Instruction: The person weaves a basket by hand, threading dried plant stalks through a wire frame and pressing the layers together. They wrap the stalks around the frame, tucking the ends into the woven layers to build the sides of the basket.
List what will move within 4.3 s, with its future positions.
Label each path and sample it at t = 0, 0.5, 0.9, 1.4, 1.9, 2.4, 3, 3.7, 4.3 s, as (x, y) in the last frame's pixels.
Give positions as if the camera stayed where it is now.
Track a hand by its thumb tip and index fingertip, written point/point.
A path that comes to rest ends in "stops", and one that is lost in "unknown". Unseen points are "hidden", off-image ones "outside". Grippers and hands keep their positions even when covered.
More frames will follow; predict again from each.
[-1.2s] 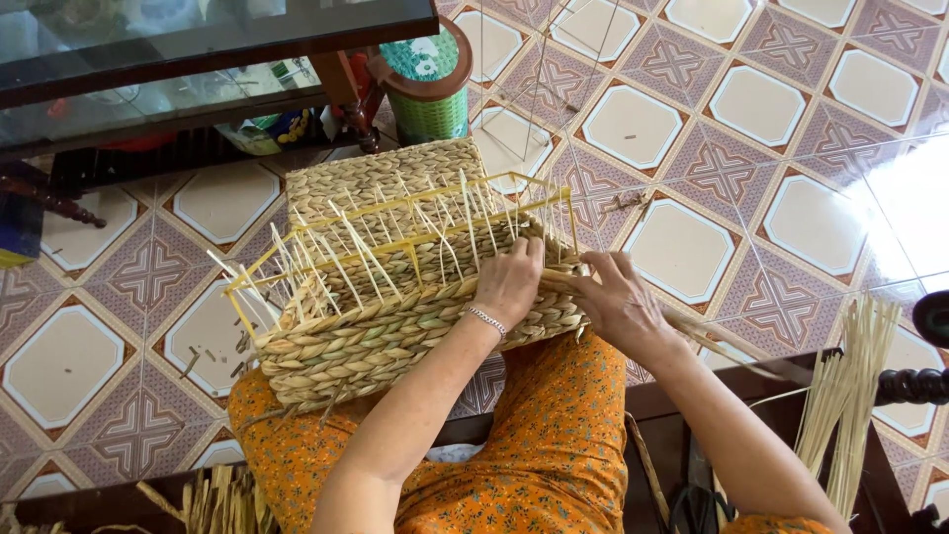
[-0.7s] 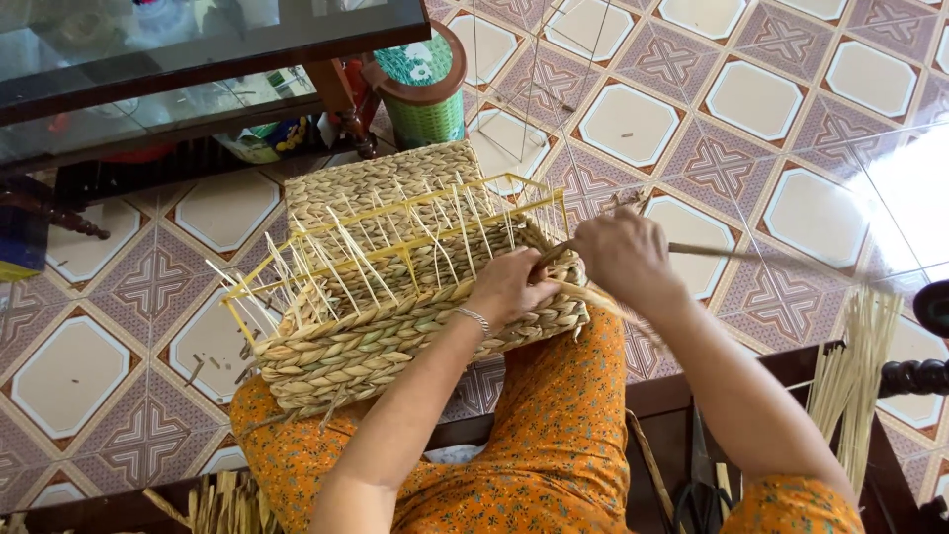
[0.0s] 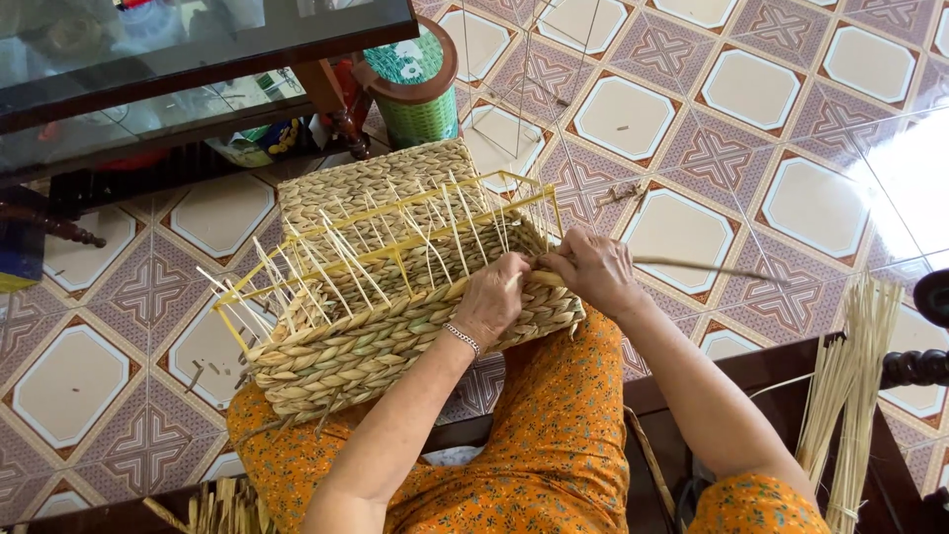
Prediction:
long dark brown dried stalk: (664, 263) (661, 298) (694, 267) (697, 276) (678, 282) (681, 294) (557, 130) (508, 210) (626, 260)
light tan dried stalk: (593, 294) (610, 290) (641, 285) (616, 255) (644, 271) (640, 275) (640, 258) (585, 288) (589, 305)
left hand: (518, 268)/(520, 266) (529, 252)/(526, 233) (533, 280)/(543, 258) (555, 264)/(545, 277) (541, 274)/(534, 278) (543, 246)/(537, 222) (547, 254)/(539, 240) (550, 260)/(547, 272) (554, 255)/(549, 267)
right hand: (543, 261)/(569, 256) (569, 284)/(568, 269) (586, 265)/(595, 265) (584, 247)/(590, 253) (551, 255)/(572, 255) (587, 279)/(599, 265) (608, 222)/(612, 213) (562, 233)/(557, 236) (648, 258)/(640, 254)

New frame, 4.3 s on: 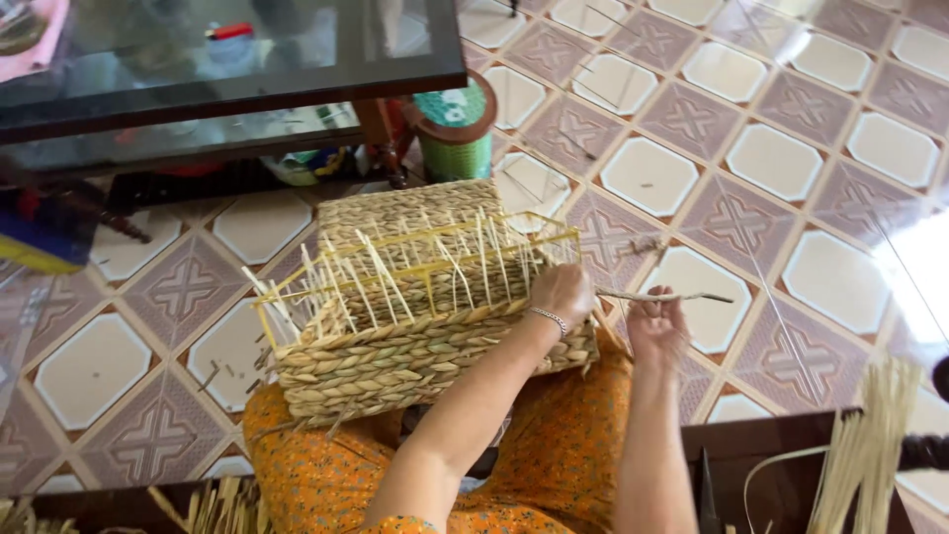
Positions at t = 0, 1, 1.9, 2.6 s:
woven basket with yellow wire frame: (427, 326) (508, 310) (434, 396) (444, 381)
long dark brown dried stalk: (652, 297) (529, 314) (474, 444) (485, 417)
light tan dried stalk: (612, 335) (399, 444) (362, 487) (406, 423)
left hand: (583, 283)/(576, 295) (380, 315)/(376, 324) (347, 398)/(351, 391) (332, 415)/(319, 411)
right hand: (674, 298)/(667, 293) (609, 362)/(639, 332) outside/(336, 515) (420, 417)/(454, 423)

